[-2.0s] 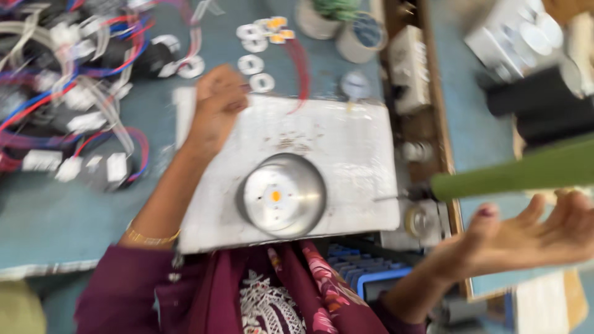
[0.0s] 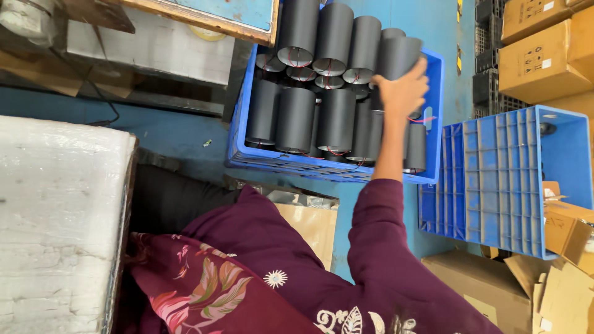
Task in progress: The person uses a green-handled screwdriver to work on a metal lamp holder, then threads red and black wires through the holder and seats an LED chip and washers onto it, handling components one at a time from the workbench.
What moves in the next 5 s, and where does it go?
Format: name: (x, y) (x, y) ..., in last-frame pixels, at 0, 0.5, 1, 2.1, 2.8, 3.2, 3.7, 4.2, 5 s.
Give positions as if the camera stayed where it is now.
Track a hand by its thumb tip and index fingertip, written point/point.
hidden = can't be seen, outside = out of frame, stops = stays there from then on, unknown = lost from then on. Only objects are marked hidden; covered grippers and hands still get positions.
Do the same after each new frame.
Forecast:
black cylindrical metal lamp holder: (398, 63) (423, 132) hidden hidden hidden hidden hidden hidden hidden
right hand: (374, 82)/(425, 62) (410, 133)/(443, 121) outside outside outside outside outside unknown

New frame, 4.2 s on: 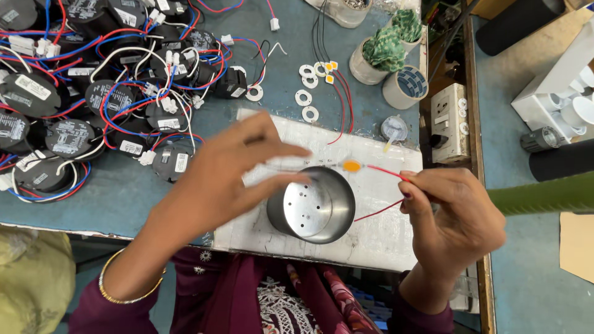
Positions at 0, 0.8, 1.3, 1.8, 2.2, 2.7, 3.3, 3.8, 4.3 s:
LED chip with red and black wires: (352, 166) (407, 267) (350, 220) (337, 204) (341, 197) (339, 192) (338, 191) (331, 195) (323, 191)
left hand: (299, 182)/(301, 154) (259, 241)/(267, 225) (296, 203)/(301, 196) (288, 203)/(294, 195) (292, 201)/(296, 194) (293, 193)/(295, 186) (298, 197)/(292, 191) (301, 194)/(296, 189) (289, 200)/(287, 196)
right hand: (404, 175)/(416, 176) (417, 215)/(418, 208) (371, 199)/(371, 194) (362, 193)/(361, 186) (364, 190)/(361, 184) (364, 190)/(361, 183) (362, 196)/(360, 187) (360, 211)/(358, 204) (341, 211)/(336, 204)

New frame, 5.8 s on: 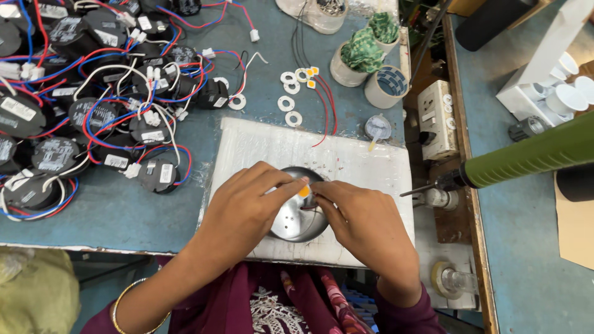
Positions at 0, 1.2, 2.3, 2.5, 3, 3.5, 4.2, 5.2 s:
small paste spatula: (373, 142) (376, 139) (387, 129) (386, 128) (385, 136) (390, 128) (388, 132) (394, 136)
right hand: (319, 202)/(315, 191) (373, 148)/(380, 151) (393, 130)/(394, 128) (393, 129)/(391, 127) (394, 135)/(392, 130) (398, 130)/(399, 127) (396, 133)/(394, 130) (408, 135)/(405, 133)

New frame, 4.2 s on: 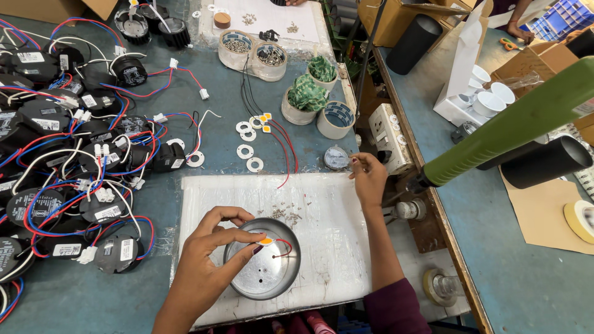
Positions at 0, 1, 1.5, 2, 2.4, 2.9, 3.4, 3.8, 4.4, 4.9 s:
LED chip with red and black wires: (265, 241) (267, 242) (270, 234) (279, 237) (284, 242) (277, 232) (272, 230) (266, 228) stops
small paste spatula: (347, 160) (353, 162) (334, 157) (340, 205) (343, 219) (299, 237) (287, 236) (279, 236) (282, 237) (285, 235)
left hand: (257, 251)/(261, 237) (258, 251)/(262, 236) (259, 246)/(265, 230) (264, 249)/(269, 235) (271, 253)/(270, 245) (268, 242)/(262, 247) (263, 239)/(265, 242) (259, 235)/(263, 241) stops
right hand: (354, 160)/(352, 157) (365, 159)/(362, 157) (343, 164)/(338, 160) (347, 210)/(343, 207) (356, 223)/(352, 221) (321, 249)/(323, 242) (301, 253)/(300, 246) (299, 258)/(287, 245) (315, 262)/(296, 248) (329, 259)/(306, 245)

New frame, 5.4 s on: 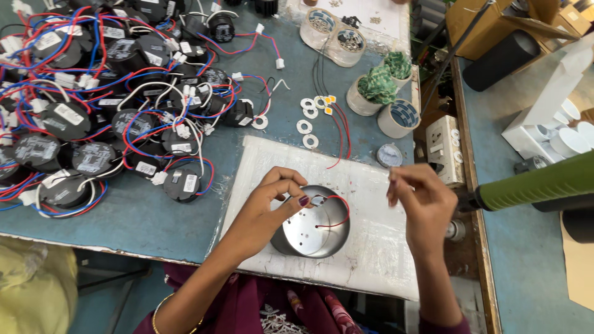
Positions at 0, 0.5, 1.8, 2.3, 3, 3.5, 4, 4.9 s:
LED chip with red and black wires: (316, 199) (310, 212) (315, 218) (316, 215) hidden hidden hidden (318, 227)
small paste spatula: (389, 170) (395, 159) hidden hidden hidden hidden hidden hidden
left hand: (303, 203)/(301, 208) (299, 216)/(298, 215) (304, 221)/(301, 215) (296, 217)/(297, 214) (287, 217)/(294, 213) (286, 213)/(293, 208) (298, 235)/(307, 225) (307, 236)/(301, 220)
right hand: (393, 182)/(392, 173) (398, 164)/(399, 162) (333, 227)/(335, 217) (334, 225)/(337, 219) (328, 228)/(327, 221) stops

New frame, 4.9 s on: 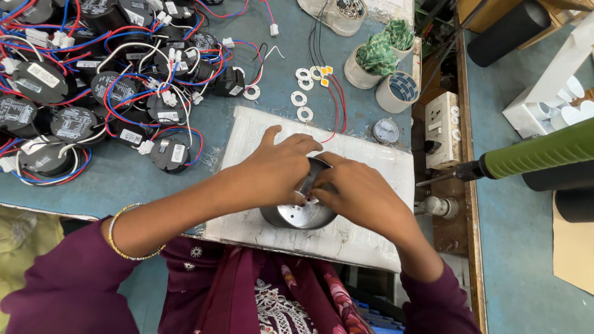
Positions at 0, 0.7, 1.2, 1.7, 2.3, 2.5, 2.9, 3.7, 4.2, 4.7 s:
LED chip with red and black wires: (307, 198) (299, 195) hidden hidden hidden hidden hidden (295, 197) stops
white ring washer: (299, 98) (299, 98) (299, 98) (299, 98) (299, 98) (299, 98) (299, 98) (299, 98) (299, 98) (285, 111)
left hand: (296, 207)/(289, 191) (290, 200)/(292, 186) (292, 195)/(298, 179) (296, 201)/(299, 181) (300, 199)/(299, 175) (299, 200)/(297, 179) (297, 199)/(297, 179) (295, 242)/(270, 159) (297, 238)/(273, 162) (297, 236)/(274, 162)
right hand: (316, 196)/(317, 189) (316, 241)/(306, 201) (311, 242)/(313, 205) (319, 244)/(312, 207) (313, 244)/(319, 214) (312, 245)/(320, 217) (316, 240)/(314, 209) (327, 100)/(325, 89) (297, 102)/(302, 101) (295, 95)/(298, 85)

